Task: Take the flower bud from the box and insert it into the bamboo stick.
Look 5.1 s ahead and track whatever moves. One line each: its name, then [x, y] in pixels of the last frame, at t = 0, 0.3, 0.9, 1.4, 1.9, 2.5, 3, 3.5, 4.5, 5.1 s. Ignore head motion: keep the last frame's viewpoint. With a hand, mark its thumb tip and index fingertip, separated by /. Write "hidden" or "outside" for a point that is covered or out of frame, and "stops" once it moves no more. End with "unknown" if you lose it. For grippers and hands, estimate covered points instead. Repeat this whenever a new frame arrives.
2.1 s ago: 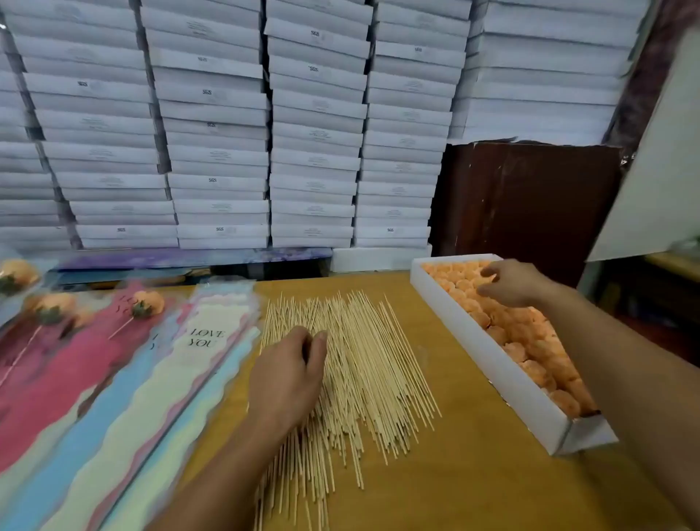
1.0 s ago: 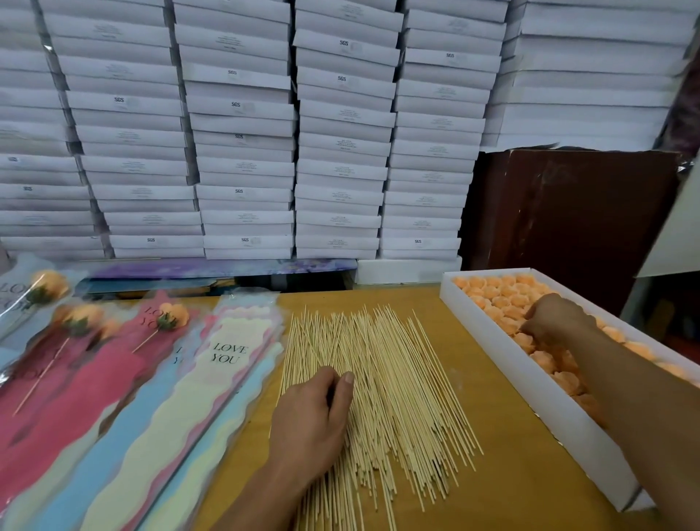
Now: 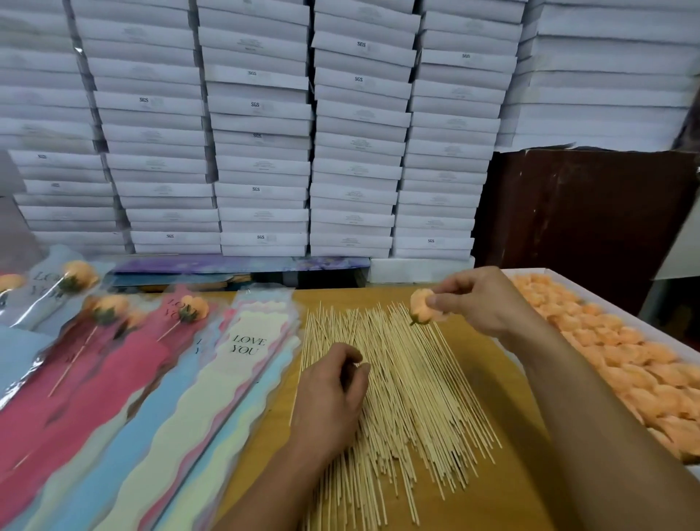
peach flower bud: [423, 305] [364, 355] [336, 343] [334, 342] [310, 327] [282, 314] [284, 311] [295, 314] [299, 315] [301, 314]
thin bamboo stick: hidden hidden hidden hidden [395, 387] [399, 429] [387, 445] [392, 452] [396, 452] [395, 457]
left hand: [367, 365]/[362, 366] [380, 373]/[373, 353] [345, 353]/[338, 352] [341, 349]/[337, 351] [318, 332]/[325, 337] [284, 313]/[310, 319] [284, 312]/[304, 317] [294, 314]/[309, 319] [298, 316]/[312, 321] [300, 314]/[313, 319]
right hand: [425, 301]/[428, 297] [365, 349]/[368, 344] [364, 364]/[388, 375] [386, 361]/[399, 368] [389, 354]/[375, 343] [351, 360]/[324, 330] [332, 361]/[310, 340] [334, 367]/[310, 325] stops

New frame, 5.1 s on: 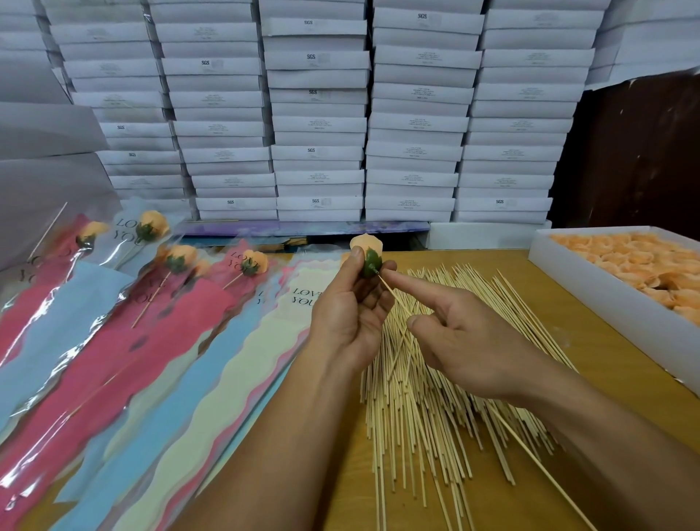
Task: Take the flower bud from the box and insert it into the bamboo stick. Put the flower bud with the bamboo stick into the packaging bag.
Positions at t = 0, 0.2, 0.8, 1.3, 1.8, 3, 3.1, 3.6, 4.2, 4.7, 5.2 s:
peach flower bud: [367, 252] [370, 252] [372, 250] [373, 250] [375, 262] [419, 260] [418, 260] [459, 249] [456, 246] [409, 251] [447, 248]
thin bamboo stick: [486, 401] [486, 402] [490, 403] [491, 404] [488, 411] [512, 387] [511, 388] [483, 398] [497, 402] [471, 396] [502, 398]
clear LOVE YOU packaging bag with cream insert: [249, 371] [249, 371] [249, 371] [249, 371] [249, 371] [258, 383] [257, 383] [299, 415] [452, 433] [406, 434] [426, 467]
left hand: [367, 252]/[381, 258] [367, 251]/[382, 257] [370, 251]/[384, 257] [374, 257]/[385, 260] [375, 262]/[384, 265] [301, 308]/[296, 302] [301, 309]/[298, 303] [335, 277]/[329, 297] [401, 265]/[346, 268] [377, 299]/[362, 277] [380, 319]/[370, 306]
right hand: [408, 309]/[382, 253] [408, 306]/[383, 252] [412, 307]/[385, 251] [401, 302]/[383, 278] [401, 308]/[377, 310] [445, 296]/[423, 311] [443, 297]/[421, 312] [424, 287]/[437, 305] [422, 314]/[452, 301] [393, 335]/[419, 325] [421, 302]/[445, 301]

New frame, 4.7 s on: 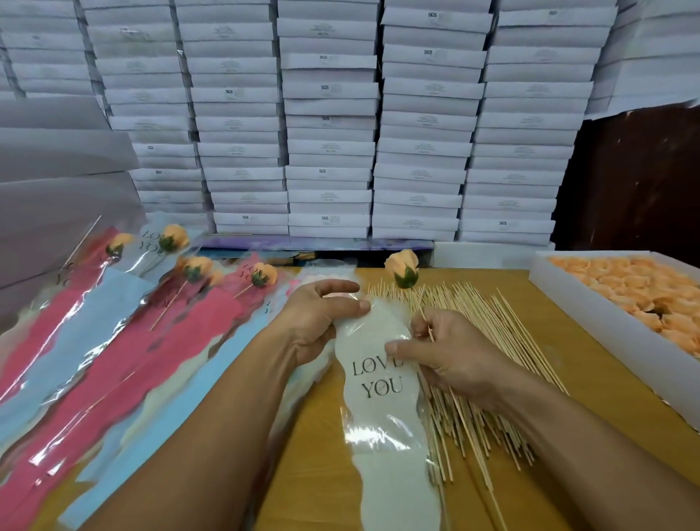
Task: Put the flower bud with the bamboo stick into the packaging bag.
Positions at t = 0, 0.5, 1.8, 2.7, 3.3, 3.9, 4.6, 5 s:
peach flower bud: [402, 268] [438, 266] [462, 234] [452, 225] [404, 240] [408, 250] [414, 301] [414, 310]
thin bamboo stick: [456, 405] [486, 409] [463, 325] [416, 312] [389, 379] [403, 405] [400, 449] [411, 443]
clear LOVE YOU packaging bag with cream insert: [388, 432] [402, 462] [358, 483] [362, 494] [376, 479] [370, 500] [372, 490] [386, 494]
left hand: [374, 311]/[361, 291] [375, 330]/[367, 317] [384, 331]/[384, 333] [384, 348]/[388, 350] [382, 321]/[390, 321] [395, 328]/[406, 322] [399, 329]/[399, 327] [403, 325]/[398, 334]
right hand: [385, 345]/[411, 337] [413, 315]/[436, 315] [461, 262]/[449, 262] [437, 268]/[426, 264] [394, 292]/[375, 303] [431, 250]/[410, 253] [409, 277]/[406, 288] [404, 294]/[409, 294]

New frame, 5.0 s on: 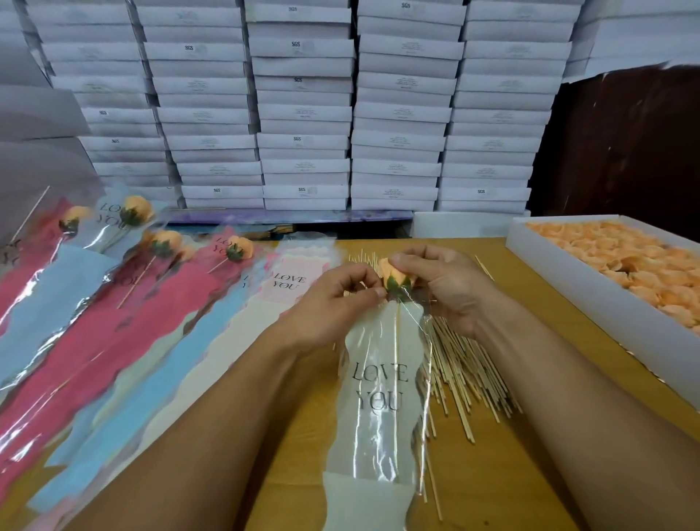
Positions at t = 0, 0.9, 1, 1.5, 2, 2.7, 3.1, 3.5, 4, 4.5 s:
peach flower bud: [396, 276] [382, 306] [379, 318] [367, 298] [361, 292] [351, 251] [197, 195] [53, 193] [54, 214] [61, 213]
thin bamboo stick: [396, 405] [369, 431] [357, 437] [376, 409] [382, 405] [340, 371] [141, 301] outside outside [6, 292]
clear LOVE YOU packaging bag with cream insert: [373, 451] [365, 433] [355, 435] [382, 424] [392, 415] [336, 403] [81, 384] outside outside outside
left hand: [385, 290]/[380, 300] [365, 262]/[367, 280] [368, 263]/[368, 282] [348, 238]/[357, 262] [331, 207]/[325, 234] [347, 359]/[343, 341] [158, 273]/[143, 246] outside [43, 258]/[30, 283] [53, 269]/[28, 279]
right hand: [385, 260]/[391, 260] [408, 223]/[377, 284] [405, 226]/[371, 276] [372, 329]/[374, 330] [377, 322]/[374, 315] [381, 271]/[374, 280] [383, 268]/[372, 285] [381, 278]/[370, 290] [382, 281]/[372, 293] [386, 276]/[376, 287]

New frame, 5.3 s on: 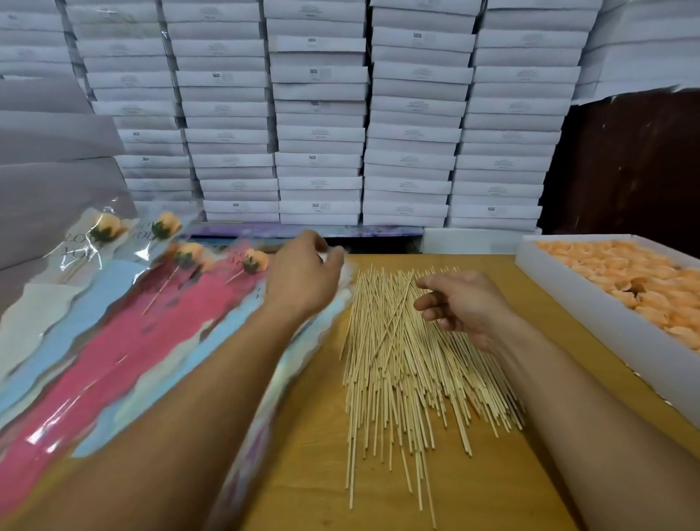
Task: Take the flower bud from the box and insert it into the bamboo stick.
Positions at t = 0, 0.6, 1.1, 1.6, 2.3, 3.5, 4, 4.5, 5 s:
peach flower bud: hidden hidden hidden hidden [407, 287] [370, 278] [363, 271] [352, 264] [348, 258]
thin bamboo stick: hidden hidden hidden hidden hidden [424, 313] [465, 368] [486, 402] [483, 401]
left hand: [338, 244]/[326, 249] [402, 292]/[386, 287] [400, 293]/[385, 290] [400, 293]/[385, 291] [422, 300]/[411, 280] [377, 277]/[370, 288] [367, 273]/[347, 253] [351, 256]/[356, 263] [348, 253]/[354, 258]
right hand: [425, 282]/[418, 286] [501, 253]/[496, 249] unknown

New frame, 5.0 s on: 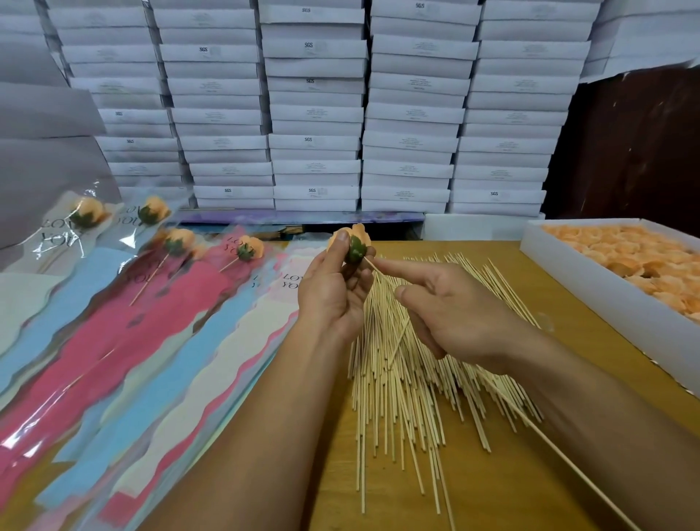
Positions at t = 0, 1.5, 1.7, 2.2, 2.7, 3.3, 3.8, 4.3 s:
peach flower bud: [351, 243] [353, 244] [352, 244] [352, 245] [354, 238] [361, 232] stops
thin bamboo stick: [502, 395] [515, 403] [515, 404] [518, 403] [518, 398] stops
left hand: [351, 237]/[358, 243] [355, 239]/[358, 243] [354, 240]/[356, 244] [355, 242]/[356, 245] [357, 234]/[361, 239] [361, 228]/[364, 230] stops

